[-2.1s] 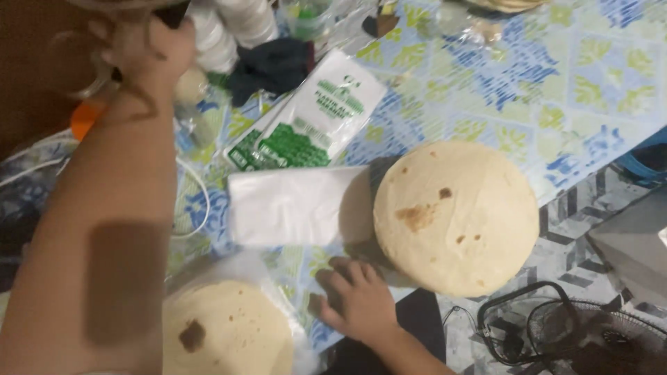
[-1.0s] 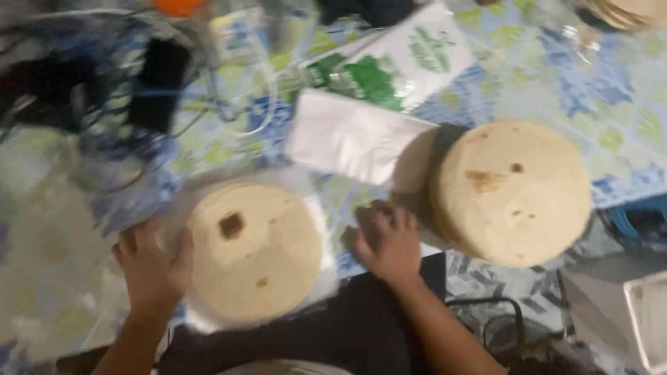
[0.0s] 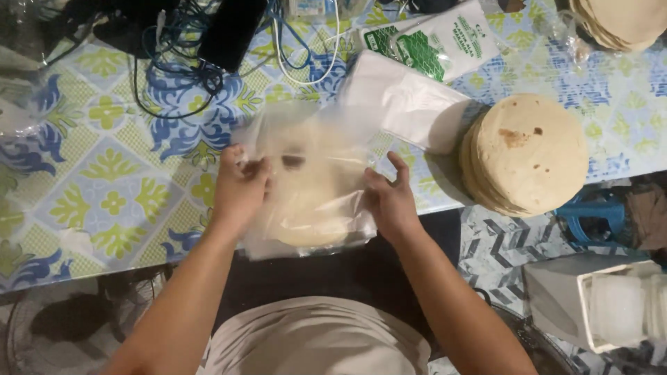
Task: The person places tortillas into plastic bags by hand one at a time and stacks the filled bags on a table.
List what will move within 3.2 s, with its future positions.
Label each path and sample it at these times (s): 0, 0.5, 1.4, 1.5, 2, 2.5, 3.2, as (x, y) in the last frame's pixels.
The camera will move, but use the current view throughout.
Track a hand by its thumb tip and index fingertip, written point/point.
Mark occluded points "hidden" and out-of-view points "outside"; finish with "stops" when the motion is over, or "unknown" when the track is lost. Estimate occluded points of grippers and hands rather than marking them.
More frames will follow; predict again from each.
tortilla with brown scorch marks: (533, 152) (533, 152) (534, 140) (530, 144) (666, 192) (352, 214) (296, 171)
left hand: (268, 163)/(254, 151) (249, 175)/(229, 155) (228, 170)/(226, 170) (227, 171)/(224, 171) (237, 170)/(222, 160) (296, 218)/(298, 211) (207, 208)/(202, 199)
right hand: (369, 175)/(387, 155) (362, 195)/(377, 176) (486, 154)/(495, 145) (480, 154)/(489, 145) (651, 136)/(651, 135) (423, 202)/(417, 196) (398, 138)/(408, 120)

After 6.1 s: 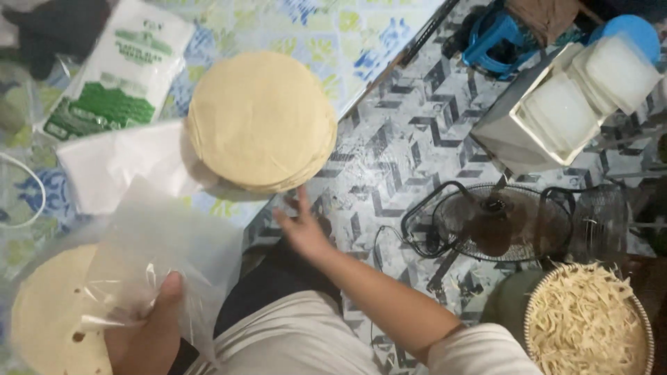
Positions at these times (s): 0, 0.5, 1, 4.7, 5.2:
clear plastic sheet: (167, 260) (151, 243) (137, 230) hidden hidden
left hand: (176, 280)/(153, 259) (183, 239)/(178, 226) (141, 240)/(156, 232) unknown
right hand: (276, 212)/(302, 184) (214, 268)/(236, 244) (285, 297)/(293, 281) (347, 302)/(347, 302) (340, 304)/(339, 304)

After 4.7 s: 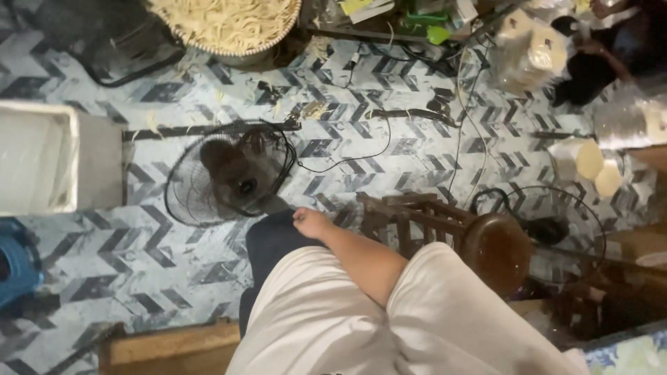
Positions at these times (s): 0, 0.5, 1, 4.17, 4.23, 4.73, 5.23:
clear plastic sheet: hidden hidden hidden (447, 102) (464, 96) (474, 160) (481, 202)
right hand: (295, 220)/(295, 215) (301, 227)/(302, 222) (339, 229)/(339, 224) (394, 322)/(411, 350) (397, 320)/(413, 346) unknown

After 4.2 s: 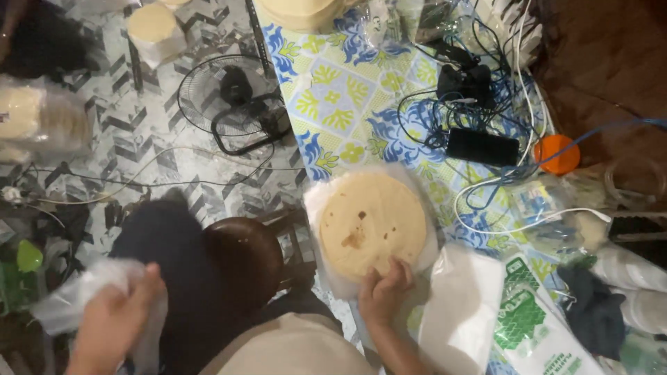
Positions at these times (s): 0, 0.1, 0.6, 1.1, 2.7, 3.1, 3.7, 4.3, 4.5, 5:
clear plastic sheet: (104, 297) (87, 281) (172, 188) (224, 132) hidden hidden (367, 185) (378, 206) (376, 201) (381, 199)
clear plastic sheet: hidden hidden hidden hidden hidden hidden hidden (362, 136) (343, 128) (328, 138)
left hand: (158, 273)/(152, 290) (142, 264)/(141, 287) (194, 174)/(196, 174) (215, 147)/(217, 148) unknown

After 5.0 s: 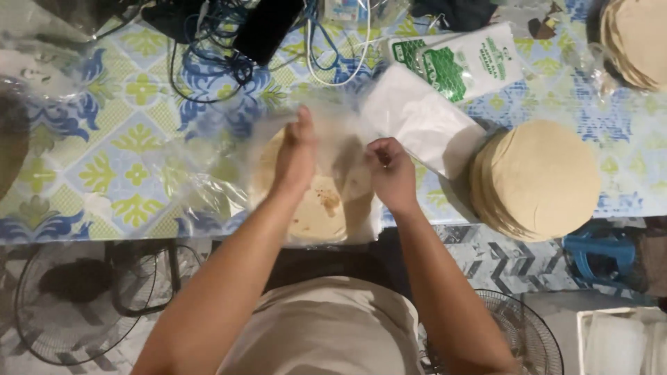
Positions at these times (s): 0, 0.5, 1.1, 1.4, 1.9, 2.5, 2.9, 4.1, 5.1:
plain pale tortilla: (544, 178) (544, 178) (544, 178) (544, 178) (544, 178) (544, 178) (546, 196) (553, 188) (578, 241)
clear plastic sheet: (318, 167) (314, 185) (305, 190) stops
left hand: (307, 115)/(302, 121) (280, 194)/(247, 155) (339, 201)/(331, 164) (334, 200)/(332, 164) (222, 196)/(203, 161) (323, 199)/(315, 163) (339, 223)/(323, 175) (342, 237)/(330, 191) (345, 247)/(329, 189)
right hand: (370, 152)/(373, 148) (371, 221)/(381, 215) (373, 233)/(394, 224) (295, 188)/(309, 153) (310, 182)/(331, 148) (339, 196)/(358, 164) (455, 193)/(478, 173) (509, 187)/(510, 190) (590, 268)/(597, 248)

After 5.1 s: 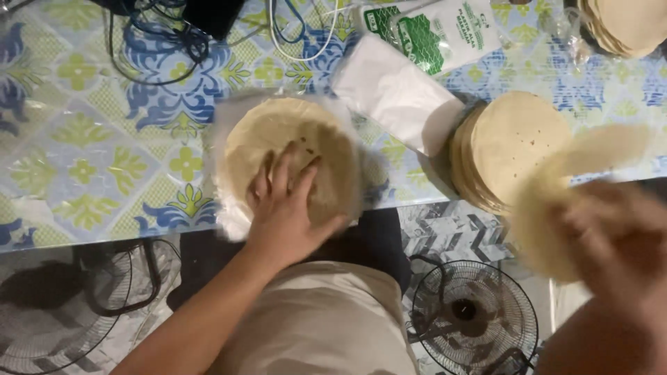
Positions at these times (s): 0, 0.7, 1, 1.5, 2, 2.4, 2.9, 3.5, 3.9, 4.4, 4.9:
plain pale tortilla: (573, 198) (295, 161) stops
tortilla with small speckles: (521, 146) (521, 146) (521, 146) (521, 146) (521, 146) (521, 146) (521, 146) (521, 146) (521, 146) (521, 146) (537, 141)
clear plastic sheet: (123, 168) (123, 168) (128, 168) (287, 152) (300, 156) (302, 158) (294, 164) (295, 157) stops
left hand: (338, 222)/(317, 163) (243, 207)/(266, 188) (171, 175)/(147, 156) (265, 168)/(284, 142) (248, 170)/(234, 148) (234, 191)/(216, 166) (311, 186)/(314, 162) (332, 193)/(315, 137) (317, 201)/(303, 142) (287, 170)/(263, 137) (337, 205)/(312, 141)
right hand: (585, 224)/(592, 204) (361, 199)/(344, 187) (367, 211)/(357, 188) (373, 157)/(341, 144) (355, 166)/(374, 149) (357, 178)/(370, 164) (357, 183)/(371, 160) (317, 176)/(332, 137) (297, 150)/(313, 119) (366, 174)/(378, 142) (492, 137)/(517, 126)

